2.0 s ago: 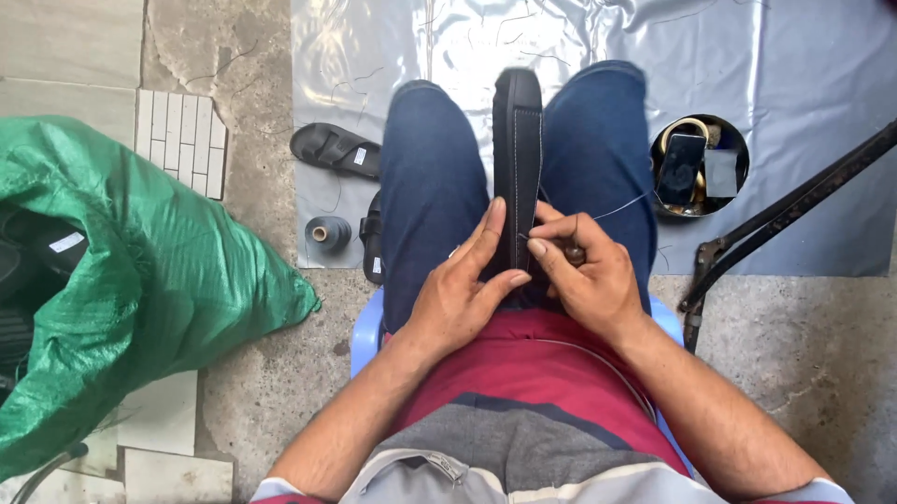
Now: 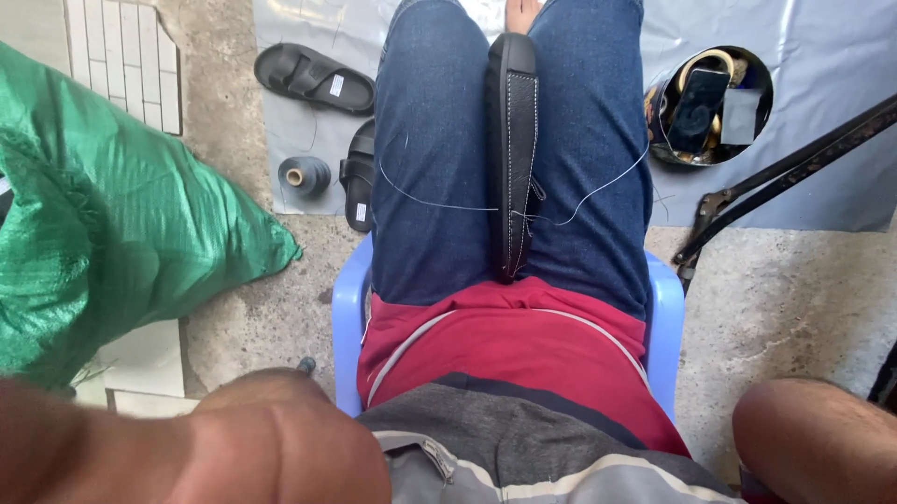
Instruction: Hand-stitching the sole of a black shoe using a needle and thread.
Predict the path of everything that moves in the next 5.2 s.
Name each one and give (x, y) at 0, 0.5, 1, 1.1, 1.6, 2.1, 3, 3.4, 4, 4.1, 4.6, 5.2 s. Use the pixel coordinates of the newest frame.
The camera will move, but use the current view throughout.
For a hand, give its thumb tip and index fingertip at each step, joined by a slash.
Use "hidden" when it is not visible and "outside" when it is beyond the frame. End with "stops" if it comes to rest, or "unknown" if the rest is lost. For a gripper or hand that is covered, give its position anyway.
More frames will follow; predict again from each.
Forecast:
stitching awl with dark handle: hidden hidden hidden hidden (606, 202) (596, 206) (526, 196) (526, 197) (526, 196) (526, 196) (526, 194) hidden

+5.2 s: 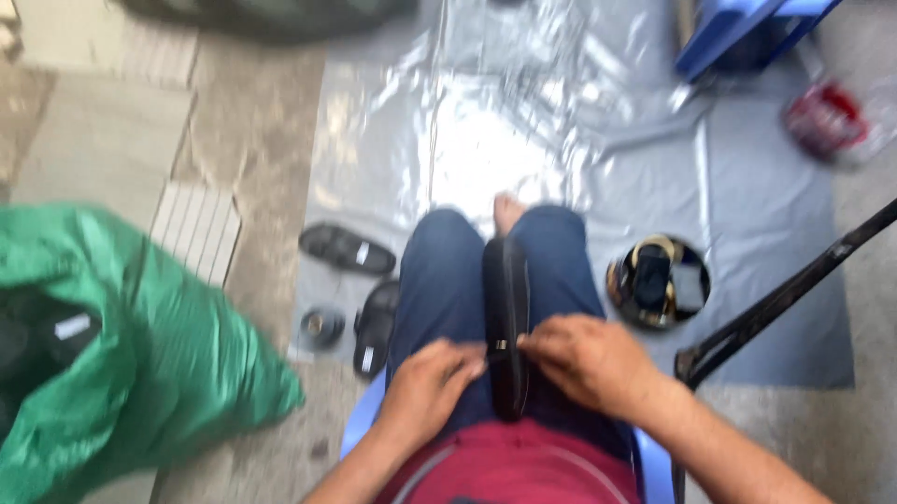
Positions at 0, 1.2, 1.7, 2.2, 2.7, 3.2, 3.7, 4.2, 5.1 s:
stitching awl with dark handle: hidden (514, 359) (514, 352) (514, 357) (554, 337) (544, 355) (538, 368) (561, 349) (552, 365)
grey stitching thread: hidden (492, 365) (491, 355) (495, 363) (541, 368) (526, 363) (518, 373) (523, 373) (525, 352)
left hand: (479, 374)/(481, 355) (484, 372)/(485, 345) (476, 359)/(474, 331) (489, 371)/(494, 344) (482, 367)/(514, 332) (514, 366)/(517, 358) (508, 395)/(512, 390) (476, 379)/(488, 356) (483, 370)/(497, 350)
right hand: (533, 362)/(517, 348) (525, 373)/(515, 355) (527, 371)/(517, 357) (527, 369)/(521, 358) (601, 363)/(561, 332) (536, 375)/(525, 340) (527, 384)/(529, 378) (565, 350)/(556, 330) (522, 356)/(522, 350)

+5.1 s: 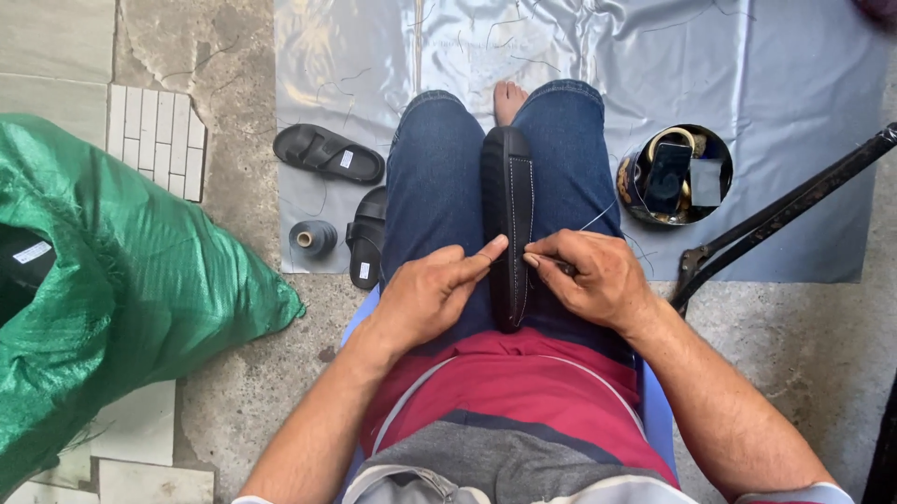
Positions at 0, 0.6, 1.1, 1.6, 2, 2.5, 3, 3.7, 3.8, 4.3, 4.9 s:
stitching awl with dark handle: (563, 266) (524, 254) (524, 252) (521, 252) (519, 252) (526, 252) (522, 254) (563, 250) (562, 250) (542, 255) (551, 249)
grey stitching thread: (533, 253) (492, 263) (492, 263) (492, 263) (492, 263) (496, 262) (498, 260) (553, 266) (556, 265) (523, 260) (533, 266)
left hand: (485, 274)/(501, 251) (483, 269)/(483, 205) (508, 282)/(500, 206) (514, 280)/(504, 204) (510, 280)/(500, 203) (488, 273)/(491, 236) (485, 265)/(488, 242) (532, 282)/(534, 230) (534, 277)/(539, 244) (513, 284)/(515, 277) (480, 281)/(489, 248)
right hand: (529, 258)/(529, 250) (563, 264)/(531, 253) (565, 260)/(526, 253) (556, 269)/(525, 253) (542, 261)/(523, 253) (535, 258)/(529, 250) (540, 266)/(526, 253) (617, 273)/(569, 234) (612, 273)/(565, 235) (534, 267)/(566, 281) (610, 239)/(600, 207)

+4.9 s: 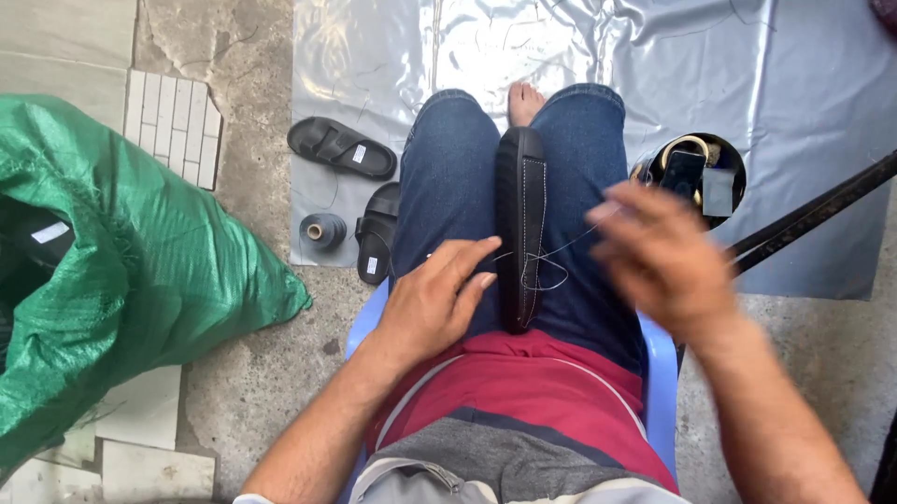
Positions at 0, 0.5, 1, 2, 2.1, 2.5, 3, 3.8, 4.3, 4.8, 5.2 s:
stitching awl with dark handle: (560, 253) (568, 248) (572, 262) (535, 250) (536, 249) (536, 248) (536, 247) (529, 249) (581, 226) (597, 262) (557, 256)
grey stitching thread: (541, 269) (543, 242) (542, 250) (547, 267) (547, 267) (547, 267) (547, 267) (505, 256) (562, 265) (554, 255) (533, 258)
left hand: (488, 281)/(498, 249) (466, 345)/(496, 352) (491, 272)/(509, 252) (517, 284)/(514, 209) (517, 284)/(514, 209) (525, 280)/(523, 214) (531, 279)/(523, 202) (491, 258)/(492, 236) (500, 259)/(538, 228) (535, 258)/(540, 249) (524, 279)/(530, 269)
right hand: (619, 245)/(610, 212) (539, 243)/(536, 236) (543, 254)/(538, 247) (577, 257)/(531, 243) (577, 260)/(532, 241) (565, 264)/(538, 244) (546, 255)/(538, 248) (541, 262)/(533, 254) (624, 264)/(579, 226) (574, 284)/(560, 205) (547, 260)/(557, 261)

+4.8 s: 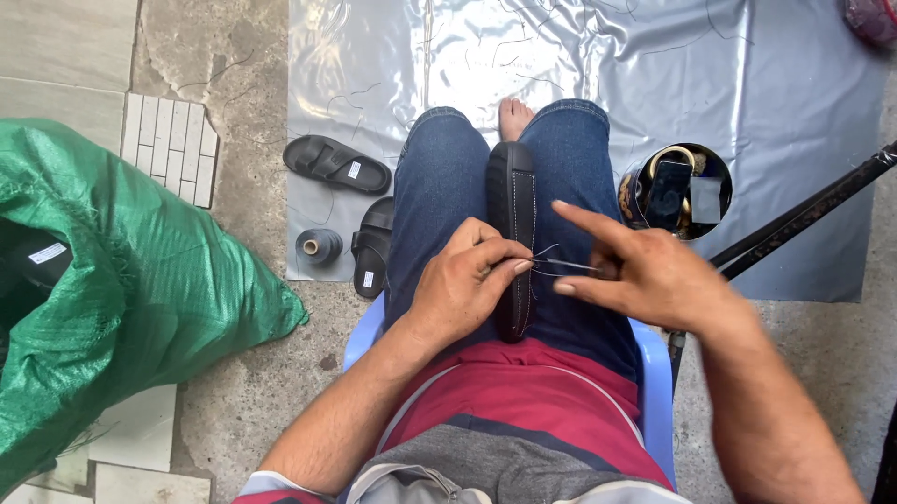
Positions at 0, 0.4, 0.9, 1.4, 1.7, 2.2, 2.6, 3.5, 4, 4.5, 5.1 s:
stitching awl with dark handle: (586, 267) (547, 262) (750, 213) (558, 254) (565, 262) (568, 265) (531, 252) (524, 251) stops
grey stitching thread: (544, 262) (524, 265) (560, 249) (528, 251) (528, 250) (519, 258) (493, 259) (493, 259) (493, 259) (493, 259) (502, 261)
left hand: (525, 265)/(529, 256) (514, 285)/(520, 276) (492, 291)/(507, 271) (491, 319)/(504, 323) (500, 307)/(501, 251) (460, 267)/(469, 267) (453, 249)/(455, 206) (519, 275)/(513, 205) (513, 275)/(504, 204) (509, 273)/(498, 204) (492, 277)/(501, 263)
right hand: (564, 289)/(548, 212) (537, 266)/(548, 268) (792, 128)/(788, 112) (531, 243)/(528, 235) (535, 247)/(528, 240) (552, 275)/(546, 251) (565, 262)/(537, 250) (570, 263)/(532, 250) (548, 263)/(526, 254) (532, 258)/(524, 248) (538, 261)/(528, 251)

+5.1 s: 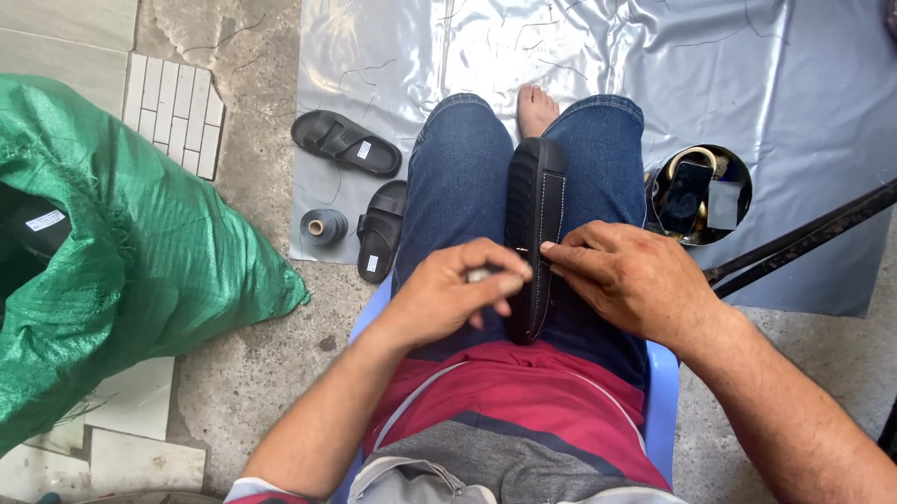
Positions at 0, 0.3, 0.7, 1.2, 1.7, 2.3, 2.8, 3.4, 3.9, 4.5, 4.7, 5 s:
stitching awl with dark handle: (540, 251) (539, 251) (594, 234) (614, 270) (570, 266) (574, 261) (578, 255) (593, 265) (570, 246) (551, 245) stops
grey stitching thread: (523, 266) (521, 258) (575, 269) (573, 262) (544, 262) (554, 264) (554, 253) (557, 249) (476, 245) (564, 260) stops
left hand: (511, 282)/(521, 267) (510, 273)/(530, 232) (498, 259)/(550, 229) (551, 262)/(557, 250) (536, 288)/(538, 279) (507, 279)/(515, 245) (495, 373)/(515, 380) (518, 264)/(524, 235) (385, 199)/(365, 185) (534, 274)/(530, 200) stops
right hand: (559, 267)/(549, 255) (561, 269)/(549, 255) (639, 274)/(598, 226) (585, 287)/(574, 225) (553, 276)/(557, 277) (608, 256)/(602, 221) (553, 253)/(547, 242) (560, 250)/(556, 245) (598, 264)/(572, 241) (590, 251)/(556, 242) (591, 253)/(555, 241) (592, 260)/(557, 247)

